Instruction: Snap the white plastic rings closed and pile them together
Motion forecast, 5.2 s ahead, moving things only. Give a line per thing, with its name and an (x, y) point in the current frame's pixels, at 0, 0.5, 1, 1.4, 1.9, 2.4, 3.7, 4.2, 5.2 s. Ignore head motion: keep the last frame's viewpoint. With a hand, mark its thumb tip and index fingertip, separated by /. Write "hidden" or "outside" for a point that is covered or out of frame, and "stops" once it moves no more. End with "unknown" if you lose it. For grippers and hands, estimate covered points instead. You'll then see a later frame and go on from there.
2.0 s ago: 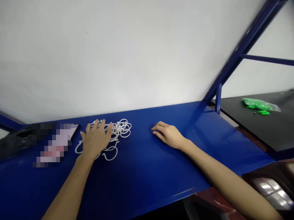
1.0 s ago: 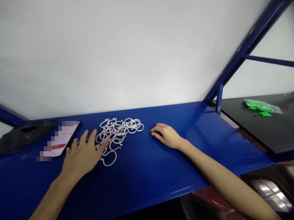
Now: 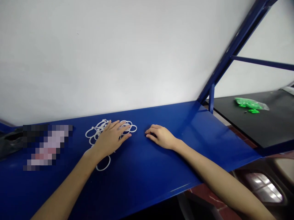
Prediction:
pile of white plastic rings: (107, 132) (109, 132) (100, 136) (100, 136) stops
white plastic ring: hidden hidden hidden hidden (141, 135) (142, 136) (147, 138) (147, 135) (141, 139)
white plastic ring: hidden hidden hidden hidden (144, 141) (143, 144) (141, 143) (136, 137) (137, 137)
left hand: (131, 134)/(131, 126) (114, 153)/(114, 133) (129, 131)/(129, 124) (128, 132)/(131, 131) (137, 141)/(142, 143) (138, 139)/(139, 137) (125, 134)/(128, 131) (139, 140)/(138, 141) (139, 136)/(140, 140)

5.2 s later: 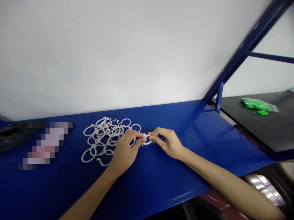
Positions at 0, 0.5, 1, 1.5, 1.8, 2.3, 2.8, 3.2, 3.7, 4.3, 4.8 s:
white plastic ring: (147, 139) (148, 140) (149, 141) (163, 121) (172, 121) stops
white plastic ring: (141, 137) (142, 137) (142, 137) (142, 138) (143, 139) (148, 141) (151, 140) (150, 143) (149, 143) (165, 133) (176, 125)
white plastic ring: (136, 128) (136, 128) (136, 128) (136, 128) (136, 128) (136, 128) (136, 128) (136, 128) (136, 128) (144, 133) (148, 137)
left hand: (144, 136)/(145, 140) (143, 137)/(145, 143) (143, 139)/(145, 144) (142, 140)/(144, 135) (144, 143)/(144, 145) (142, 134)/(143, 132) (146, 137)/(147, 140) (144, 139)/(146, 143) (143, 138)/(145, 144) (141, 138)/(143, 138) (140, 138)/(147, 133)
right hand: (151, 137)/(151, 140) (153, 139)/(148, 142) (155, 138)/(147, 141) (165, 119)/(162, 118) (169, 117)/(168, 112) (152, 136)/(148, 133) (153, 135)/(152, 135) (152, 139)/(149, 140) (150, 142)/(149, 142) (163, 122)/(161, 117) (153, 133)/(150, 130)

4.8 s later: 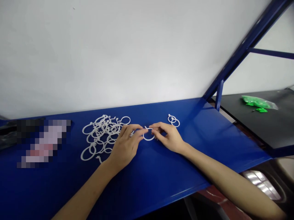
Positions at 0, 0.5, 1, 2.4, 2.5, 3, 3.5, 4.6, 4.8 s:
white plastic ring: (148, 134) (146, 140) (167, 118) (169, 120) (169, 120) (169, 120) (169, 120) hidden hidden
white plastic ring: hidden hidden hidden (150, 138) (156, 128) (170, 118) (170, 118) hidden hidden
white plastic ring: hidden (131, 128) (131, 128) (131, 128) (131, 128) (142, 128) (150, 133) (172, 116) (173, 114)
white plastic ring: (125, 120) (125, 120) (125, 120) (125, 120) (125, 120) (125, 120) (125, 120) (140, 132) (144, 133)
left hand: (140, 136)/(147, 131) (142, 135)/(143, 138) (138, 137)/(135, 133) (144, 134)/(145, 134) (140, 132)/(139, 127) (140, 134)/(142, 133) (143, 134)/(143, 132) (139, 135)/(143, 132) (140, 137)/(145, 139)
right hand: (153, 131)/(150, 128) (151, 142)/(152, 144) (169, 115)/(168, 114) (152, 134)/(149, 135) (158, 124)/(154, 123) (171, 114)/(170, 110) (153, 132)/(150, 128) (174, 112)/(172, 113) (174, 110)/(172, 112)

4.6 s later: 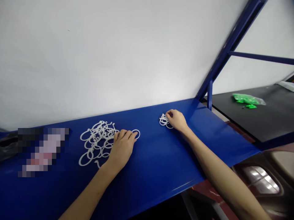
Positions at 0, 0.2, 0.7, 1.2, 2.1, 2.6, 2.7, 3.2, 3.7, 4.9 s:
white plastic ring: (136, 134) (139, 135) (144, 138) (145, 137) (142, 137) (159, 117) (165, 114) (159, 116) stops
white plastic ring: hidden hidden hidden hidden hidden hidden hidden (131, 128) (139, 134) (142, 143)
left hand: (135, 138)/(139, 134) (135, 140)/(141, 141) (140, 143)/(145, 143) (140, 137)/(142, 137) (136, 138)/(138, 139) (120, 131)/(116, 131) (116, 131)/(113, 134) (132, 135)/(132, 136) (140, 141)/(142, 141) (138, 140)/(139, 145)
right hand: (168, 114)/(167, 115) (167, 112)/(166, 114) (145, 136)/(144, 134) (144, 136)/(144, 134) (145, 138)/(140, 141) (161, 116)/(157, 113) (167, 112)/(164, 109) (166, 113)/(165, 114) (144, 135)/(143, 132) (145, 142)/(141, 144)

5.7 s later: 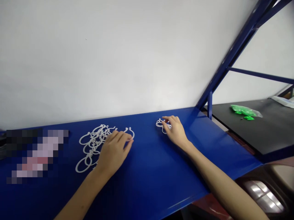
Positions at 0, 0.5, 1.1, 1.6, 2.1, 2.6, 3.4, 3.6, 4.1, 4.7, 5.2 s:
white plastic ring: (129, 134) (144, 140) (142, 149) (160, 125) hidden hidden hidden hidden hidden hidden hidden
white plastic ring: hidden hidden hidden hidden hidden (140, 144) (142, 146) (142, 147) (162, 125) (158, 130) (158, 130)
white plastic ring: hidden hidden hidden hidden hidden hidden hidden hidden hidden (118, 141) (137, 144)
left hand: (131, 139)/(130, 141) (144, 149)/(144, 149) (138, 145)/(138, 152) (126, 135)/(124, 132) (112, 130)/(111, 130) (140, 146)/(141, 144) (138, 144)/(138, 150) (138, 144)/(138, 151) (115, 141)/(120, 135) (118, 136)/(117, 135) (135, 140)/(132, 138)
right hand: (163, 122)/(162, 118) (146, 140)/(144, 137) (146, 149)/(141, 150) (162, 122)/(159, 121) (167, 120)/(166, 120) (146, 147)/(145, 147) (146, 148)/(144, 152) (146, 149)/(144, 154) (164, 122)/(162, 120) (164, 122)/(162, 121) (151, 137)/(149, 131)

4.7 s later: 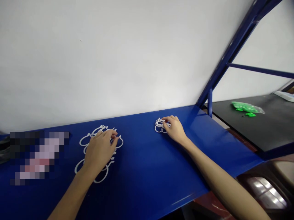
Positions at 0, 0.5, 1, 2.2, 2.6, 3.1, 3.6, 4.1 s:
white plastic ring: (118, 142) (136, 144) (142, 148) (160, 126) (160, 129) hidden hidden hidden
white plastic ring: hidden hidden hidden hidden hidden (126, 140) (140, 144) (144, 149)
white plastic ring: hidden hidden hidden hidden hidden (121, 143) (136, 147) (128, 145)
left hand: (117, 137)/(117, 136) (134, 141)/(132, 139) (141, 145)/(140, 145) (112, 134)/(110, 129) (110, 132)/(110, 132) (125, 135)/(123, 139) (142, 148)/(139, 146) (132, 144)/(134, 140)
right hand: (164, 122)/(161, 120) (150, 137)/(148, 130) (145, 147)/(141, 147) (160, 125)/(158, 126) (160, 124)/(157, 123) (145, 144)/(143, 139) (145, 145)/(143, 142) (147, 144)/(142, 144)

